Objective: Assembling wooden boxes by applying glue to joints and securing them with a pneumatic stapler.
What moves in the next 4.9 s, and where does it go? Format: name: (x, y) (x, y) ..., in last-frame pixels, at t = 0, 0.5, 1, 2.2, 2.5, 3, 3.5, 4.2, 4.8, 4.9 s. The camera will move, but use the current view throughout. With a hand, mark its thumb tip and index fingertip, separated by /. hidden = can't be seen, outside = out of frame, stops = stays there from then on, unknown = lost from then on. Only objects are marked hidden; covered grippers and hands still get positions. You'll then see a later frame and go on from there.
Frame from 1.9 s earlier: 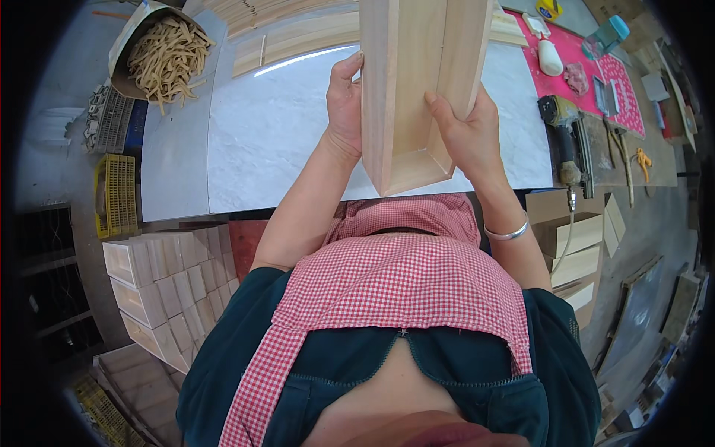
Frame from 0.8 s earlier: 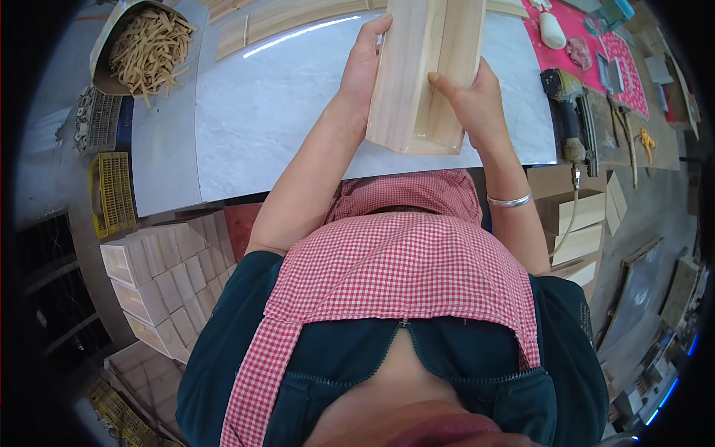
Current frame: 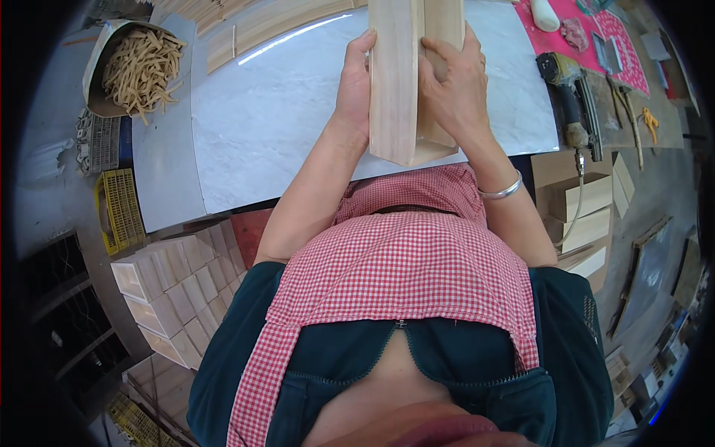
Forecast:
rectangular wooden box: (413, 73) (408, 73) (366, 72) (388, 86) (393, 91) (395, 94) (396, 95) (271, 69) (282, 44) (261, 66)
pneumatic stapler: (567, 96) (567, 96) (567, 96) (540, 29) (442, 31) (433, 33) (433, 31) (576, 92) (577, 107) (577, 107)
left hand: (367, 31)/(409, 42) (354, 28)/(396, 32) (322, 16)/(353, 23) (395, 116)/(357, 73) (398, 111)/(359, 72) (399, 114)/(364, 72) (400, 115)/(364, 70) (229, 94)/(262, 64) (223, 99)/(264, 59) (212, 116)/(251, 74)
right hand: (423, 61)/(425, 43) (417, 67)/(419, 47) (475, 68)/(481, 39) (534, 58)/(543, 58) (429, 54)/(456, 54) (416, 52)/(447, 57) (424, 52)/(450, 56) (586, 114)/(594, 92) (363, 119)/(345, 82) (348, 136)/(327, 93)

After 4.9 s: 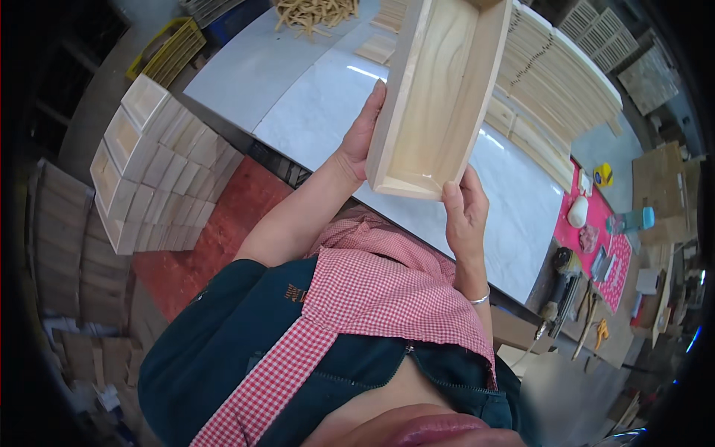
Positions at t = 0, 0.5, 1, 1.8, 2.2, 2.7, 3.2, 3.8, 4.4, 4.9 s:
rectangular wooden box: (438, 98) (345, 74) (271, 62) (93, 202) (99, 219) (104, 212) (98, 206) stops
rectangular wooden box: (126, 140) (126, 140) (126, 140) (126, 140) (126, 140) (126, 140) (125, 136) (95, 124) (218, 99) (240, 116)
left hand: (381, 85)/(424, 94) (322, 120)/(311, 85) (253, 112)/(242, 73) (80, 205)/(84, 196) (95, 233)/(101, 228) (97, 213)/(101, 216) (146, 160)/(136, 156) (46, 191)/(49, 159) (113, 151)/(115, 116) (134, 147)/(142, 113)
right hand: (444, 186)/(451, 152) (384, 167)/(394, 133) (338, 163)/(348, 109) (343, 181)/(347, 146) (336, 190)/(337, 171) (336, 197)/(337, 181) (339, 204)/(340, 189) (336, 180)/(338, 139) (309, 106)/(331, 9) (350, 136)/(351, 55)

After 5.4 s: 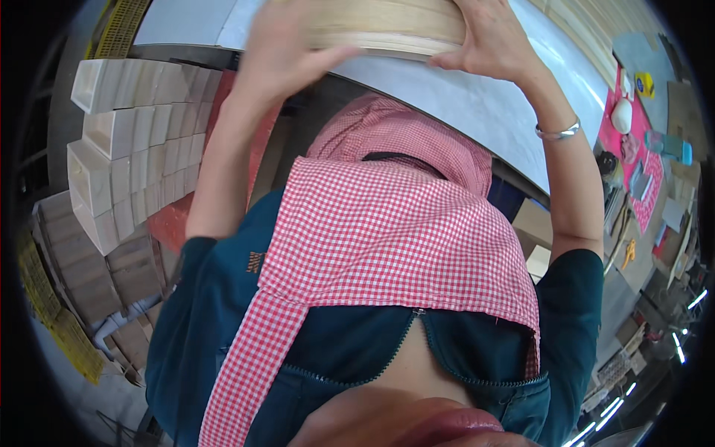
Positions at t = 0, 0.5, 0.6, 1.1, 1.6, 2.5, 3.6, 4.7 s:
pneumatic stapler: (610, 184) (610, 184) (610, 184) (610, 184) (610, 184) (609, 180) (550, 87) (598, 143)
rectangular wooden box: (374, 25) (376, 39) (376, 41) (374, 44) (375, 38) (374, 41) (381, 50) (376, 43)
left hand: (341, 40)/outside (430, 84)/(420, 31) (438, 86)/(427, 34) (447, 86)/(436, 38) (448, 80)/(447, 26) (445, 78)/(433, 27) (461, 83)/(445, 48) (440, 80)/(422, 17)
right hand: (440, 62)/(445, 1) (461, 89)/(474, 21) (463, 89)/(478, 23) (459, 84)/(465, 36) (457, 79)/(461, 27) (598, 179)/(614, 186) (541, 126)/(560, 106) (589, 164)/(596, 161)

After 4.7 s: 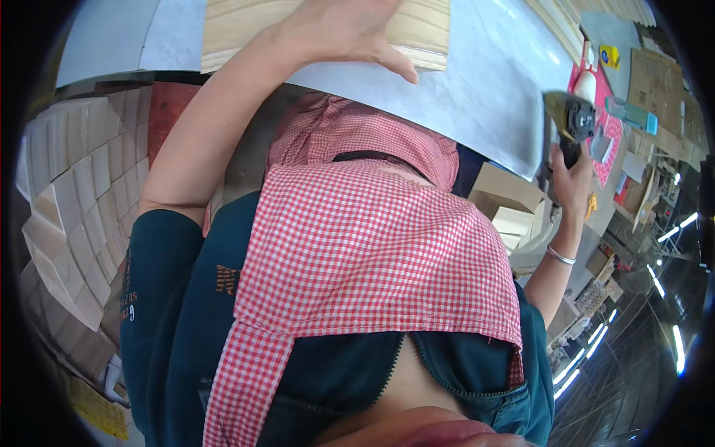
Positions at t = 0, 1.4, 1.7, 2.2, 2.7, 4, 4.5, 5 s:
pneumatic stapler: (567, 132) (568, 154) (568, 163) stops
rectangular wooden box: (326, 31) outside outside hidden (38, 220) stops
foldable grooved wooden strip: hidden outside outside outside outside outside outside (460, 6)
left hand: (408, 79)/outside (228, 63)/(224, 35) (167, 63)/(160, 49) unknown
right hand: (555, 145)/(562, 139) (557, 127)/(580, 126) (506, 79)/(531, 62) (477, 57)/(499, 34) (475, 63)/(494, 39) (549, 45)/(552, 40) (531, 67)/(535, 63) (457, 67)/(463, 52)

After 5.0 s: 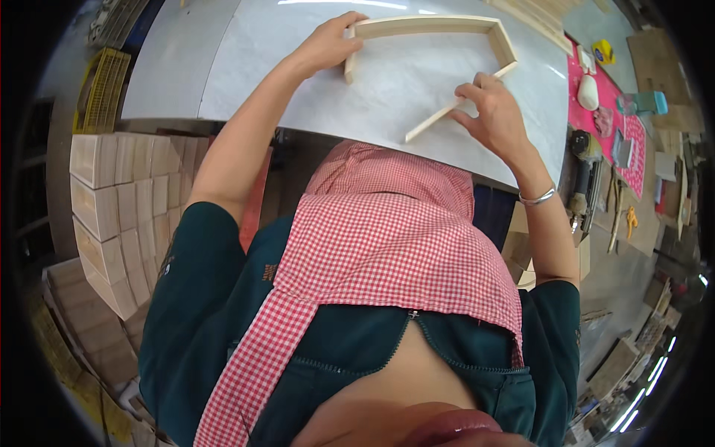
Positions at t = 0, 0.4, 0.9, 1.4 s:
foldable grooved wooden strip: (441, 50) (440, 69) stops
left hand: (350, 47)/(364, 21) (378, 50)/(383, 38) (373, 85)/(378, 43) (374, 94)/(373, 34)
right hand: (456, 104)/(458, 90) (427, 93)/(444, 86) (424, 89)/(444, 85) (379, 96)/(369, 78)

